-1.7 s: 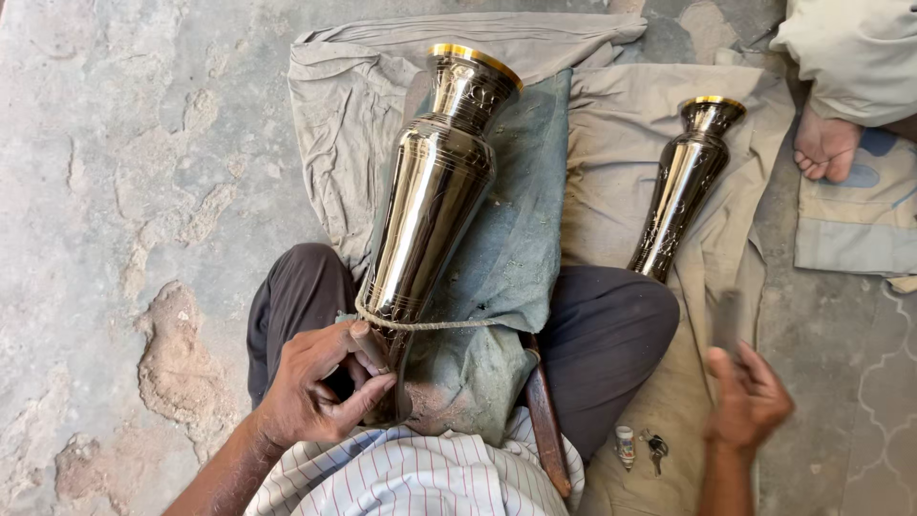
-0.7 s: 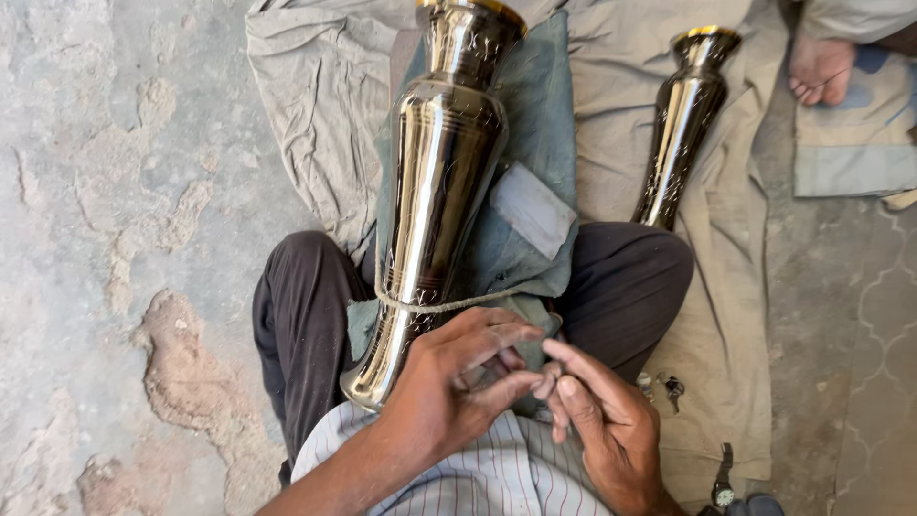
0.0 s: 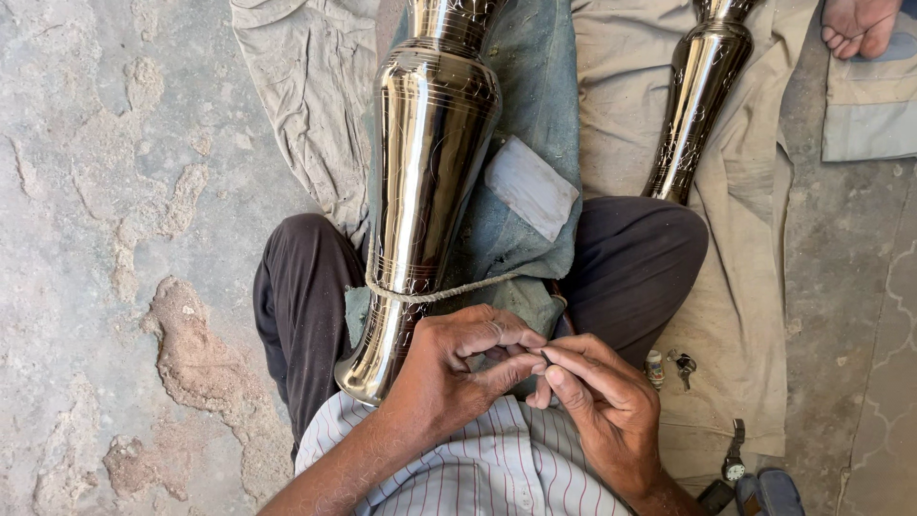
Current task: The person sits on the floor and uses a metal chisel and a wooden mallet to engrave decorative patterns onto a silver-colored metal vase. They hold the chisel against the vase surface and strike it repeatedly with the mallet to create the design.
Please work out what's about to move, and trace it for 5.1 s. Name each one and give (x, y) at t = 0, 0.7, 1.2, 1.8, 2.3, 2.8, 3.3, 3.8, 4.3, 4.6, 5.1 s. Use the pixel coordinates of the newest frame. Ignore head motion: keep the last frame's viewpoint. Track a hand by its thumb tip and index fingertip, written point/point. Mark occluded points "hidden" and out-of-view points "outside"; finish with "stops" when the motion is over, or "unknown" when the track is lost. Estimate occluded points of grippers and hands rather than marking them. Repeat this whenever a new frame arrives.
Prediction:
metal chisel: (542, 360) (642, 315) (620, 240) hidden hidden hidden hidden hidden hidden hidden hidden
gray sharpening stone: (532, 188) (553, 191) (571, 193) (570, 179) (572, 173) (571, 183) (573, 189) (571, 197) (571, 201) (571, 201) (565, 194)
left hand: (536, 369)/(539, 340) (530, 176)/(523, 180) (506, 247)/(543, 198) (510, 297)/(541, 231) (508, 296)/(536, 240) (524, 274)/(528, 223) (521, 283)/(518, 233) (517, 278)/(520, 229) (514, 280)/(520, 237) (515, 281)/(519, 234) (513, 289)/(520, 237)
right hand: (554, 374)/(539, 347) (616, 306)/(624, 284) (600, 217)/(597, 195) (595, 211)/(581, 185) (588, 211)/(573, 183) (592, 228)/(575, 196) (592, 244)/(574, 209) (590, 251)/(577, 221) (585, 253)/(573, 228) (593, 255)/(575, 224) (579, 248)/(563, 216)

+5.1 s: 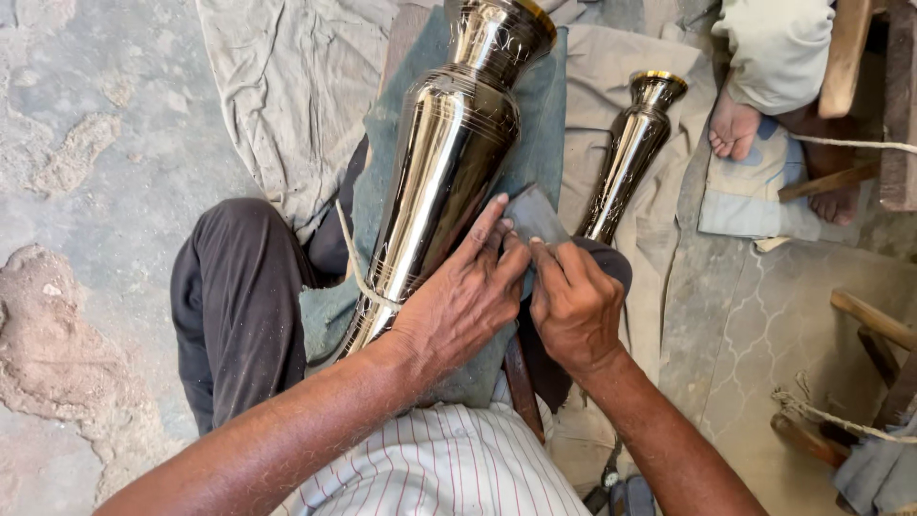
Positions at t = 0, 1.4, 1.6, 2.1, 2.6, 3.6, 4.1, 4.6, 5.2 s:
gray sharpening stone: (534, 218) (531, 221) (534, 225) (535, 225) (534, 236) (538, 234) (534, 224) (587, 264) (554, 254)
left hand: (492, 297)/(500, 250) (488, 300)/(487, 261) (490, 302)/(489, 264) (487, 307)/(484, 270) (491, 303)/(485, 273) (496, 304)/(496, 266) (494, 303)/(490, 272) (658, 396)/(608, 297) (232, 288)/(193, 309)
right hand: (546, 266)/(537, 237) (555, 274)/(543, 245) (556, 278)/(543, 248) (553, 283)/(543, 251) (562, 274)/(558, 253) (556, 263)/(551, 247) (551, 254)/(548, 239) (595, 331)/(606, 316) (534, 278)/(582, 252)

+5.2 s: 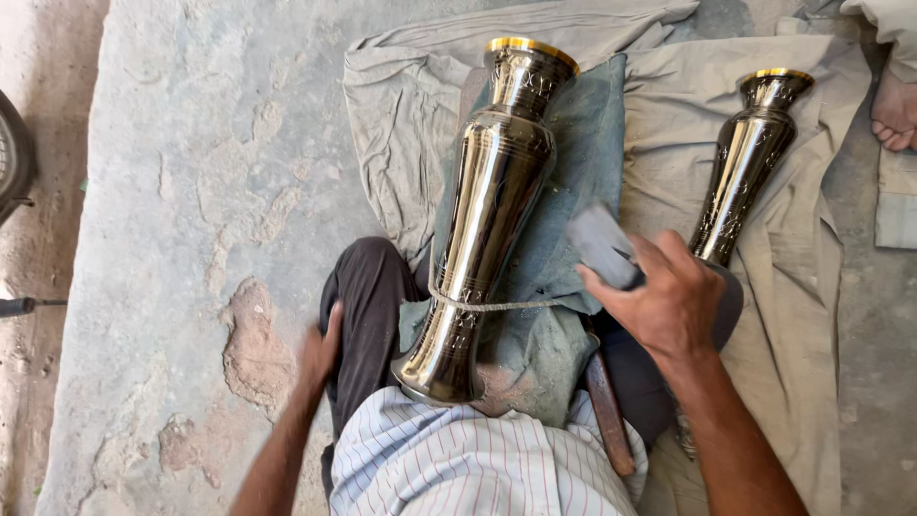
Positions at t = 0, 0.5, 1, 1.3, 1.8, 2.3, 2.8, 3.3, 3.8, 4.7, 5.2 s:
large silver metal vase: (487, 222) (487, 222) (487, 222) (485, 214) (515, 226) stops
metal chisel: hidden hidden (627, 404) (534, 352) (401, 279) (483, 245) (518, 242) (532, 269) (497, 252) (481, 231) (498, 247)
wooden mallet stick: (608, 413) (608, 413) (608, 413) (608, 413) (620, 388) (631, 365) (747, 247) (663, 264) (665, 232) (715, 121) (672, 218)
gray sharpening stone: (603, 247) (732, 373) (717, 383) stops
left hand: (344, 290)/(324, 310) (327, 350)/(334, 320) (540, 397)/(582, 394) (417, 356)/(419, 337) (430, 295)/(420, 273) (486, 285)/(496, 231) (496, 274)/(516, 224) (505, 261)/(545, 242) (483, 276)/(493, 235) (491, 276)/(475, 226) (491, 281)/(486, 231)
right hand: (589, 274)/(640, 245) (712, 347)/(754, 374) (618, 378)/(546, 397) (477, 358)/(485, 313) (531, 375)/(544, 333) (615, 388)/(657, 330) (684, 342)/(695, 314) (690, 306)/(702, 270) (717, 280)/(723, 246) (736, 217)/(714, 176) (776, 266)/(742, 229)

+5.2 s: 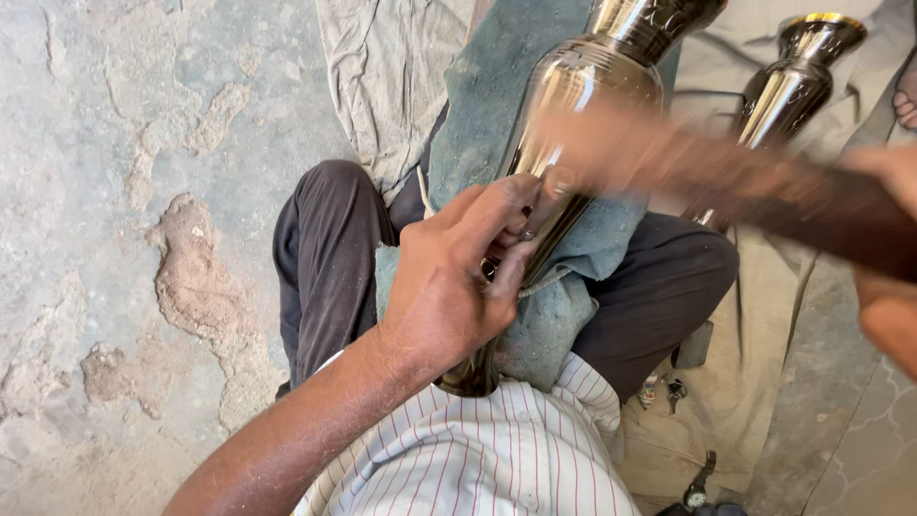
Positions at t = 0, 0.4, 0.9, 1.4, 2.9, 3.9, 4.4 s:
metal chisel: (545, 205) (488, 238) (380, 213) (512, 186) (563, 206) (524, 197) (555, 211)
wooden mallet stick: (731, 183) (716, 231) (415, 476) (754, 289) (739, 206) (686, 151) (710, 145)
left hand: (524, 246)/(537, 182) (514, 255)/(509, 203) (420, 228)/(400, 205) (506, 228)/(502, 211) (536, 223)/(569, 181) (533, 239)/(526, 177) (541, 248)/(555, 185)
right hand: (836, 253)/(805, 206) (695, 309)/(717, 287) (471, 465)/(500, 418) (663, 387)/(702, 331) (775, 272)/(801, 229) (810, 179)/(801, 132) (807, 233)/(804, 192)

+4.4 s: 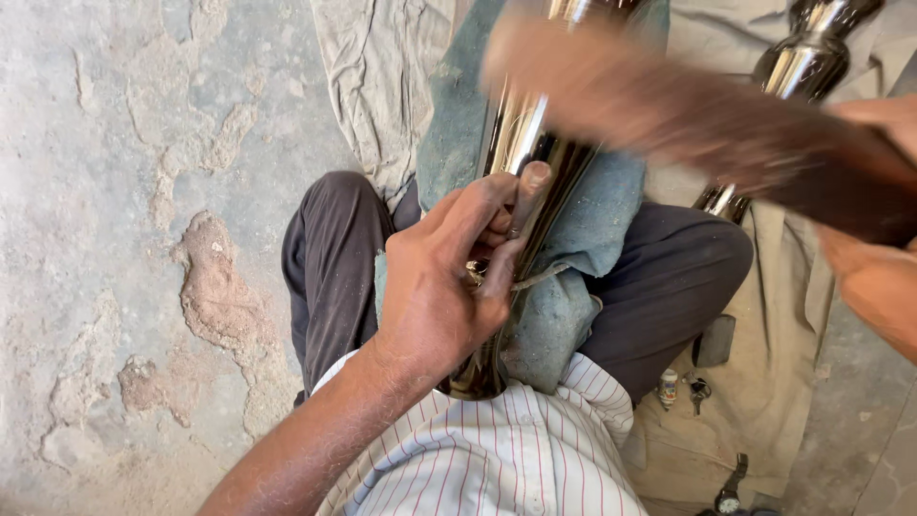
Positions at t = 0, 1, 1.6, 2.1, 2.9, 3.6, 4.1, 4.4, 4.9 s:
large silver metal vase: (537, 165) (522, 167) (519, 155) stops
metal chisel: (526, 204) (370, 221) (532, 197) (571, 180) (533, 193) (516, 160) (499, 188) (521, 196) (559, 189)
wooden mallet stick: (702, 126) (475, 474) (798, 218) (862, 224) (768, 136) (868, 140) (659, 97) (664, 152) (734, 143)
left hand: (517, 242)/(521, 176) (411, 237)/(391, 214) (518, 227)/(537, 173) (528, 212)/(575, 150) (506, 227)/(536, 168) (517, 219)/(513, 142) (520, 221)/(495, 147) (523, 231)/(522, 170) (529, 239)/(557, 169)
right hand: (815, 213)/(808, 169) (512, 438)/(526, 421) (677, 357)/(720, 310) (766, 248)/(797, 225) (752, 244)/(772, 201) (762, 161)/(793, 103) (855, 214)/(802, 127) (790, 216)/(784, 144) (779, 248)/(804, 201)

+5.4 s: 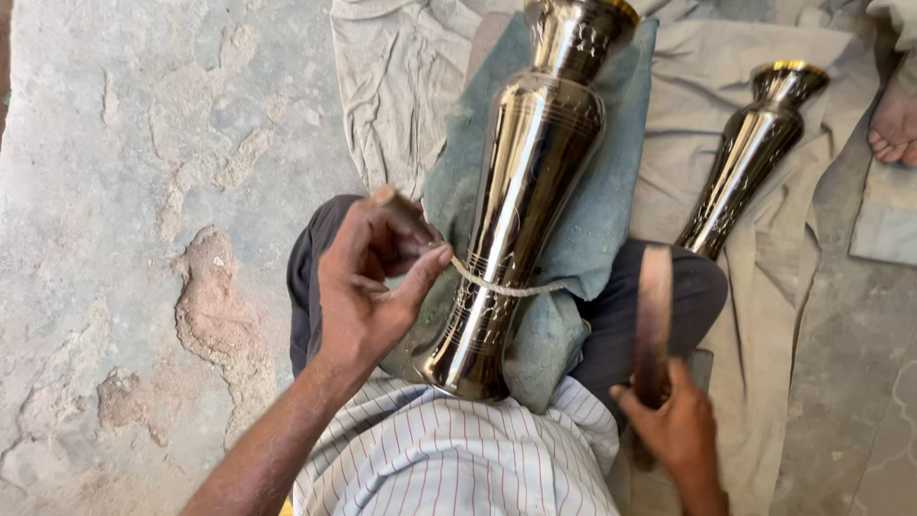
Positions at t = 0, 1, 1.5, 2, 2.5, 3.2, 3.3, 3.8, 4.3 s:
metal chisel: (408, 219) (493, 197) (597, 241) (578, 212) (513, 183) (605, 227) (607, 235) (617, 277) (608, 225)
wooden mallet stick: (652, 344) (581, 356) (738, 323) (710, 243) (885, 229) (746, 376) (739, 363) (691, 367) (761, 313)
left hand: (445, 253)/(424, 221) (488, 245)/(491, 189) (550, 209)/(601, 212) (490, 214)/(571, 205) (515, 231)/(515, 156) (542, 226)/(638, 192) (548, 229)/(624, 206) (628, 282)/(592, 260) (556, 191)/(610, 200)
right hand: (619, 386)/(651, 367) (560, 396)/(597, 320) (619, 370)/(661, 350) (698, 334)/(746, 283) (788, 203)/(818, 186) (650, 357)/(671, 354) (660, 372)/(692, 354) (593, 376)/(618, 370) (649, 338)/(688, 312)

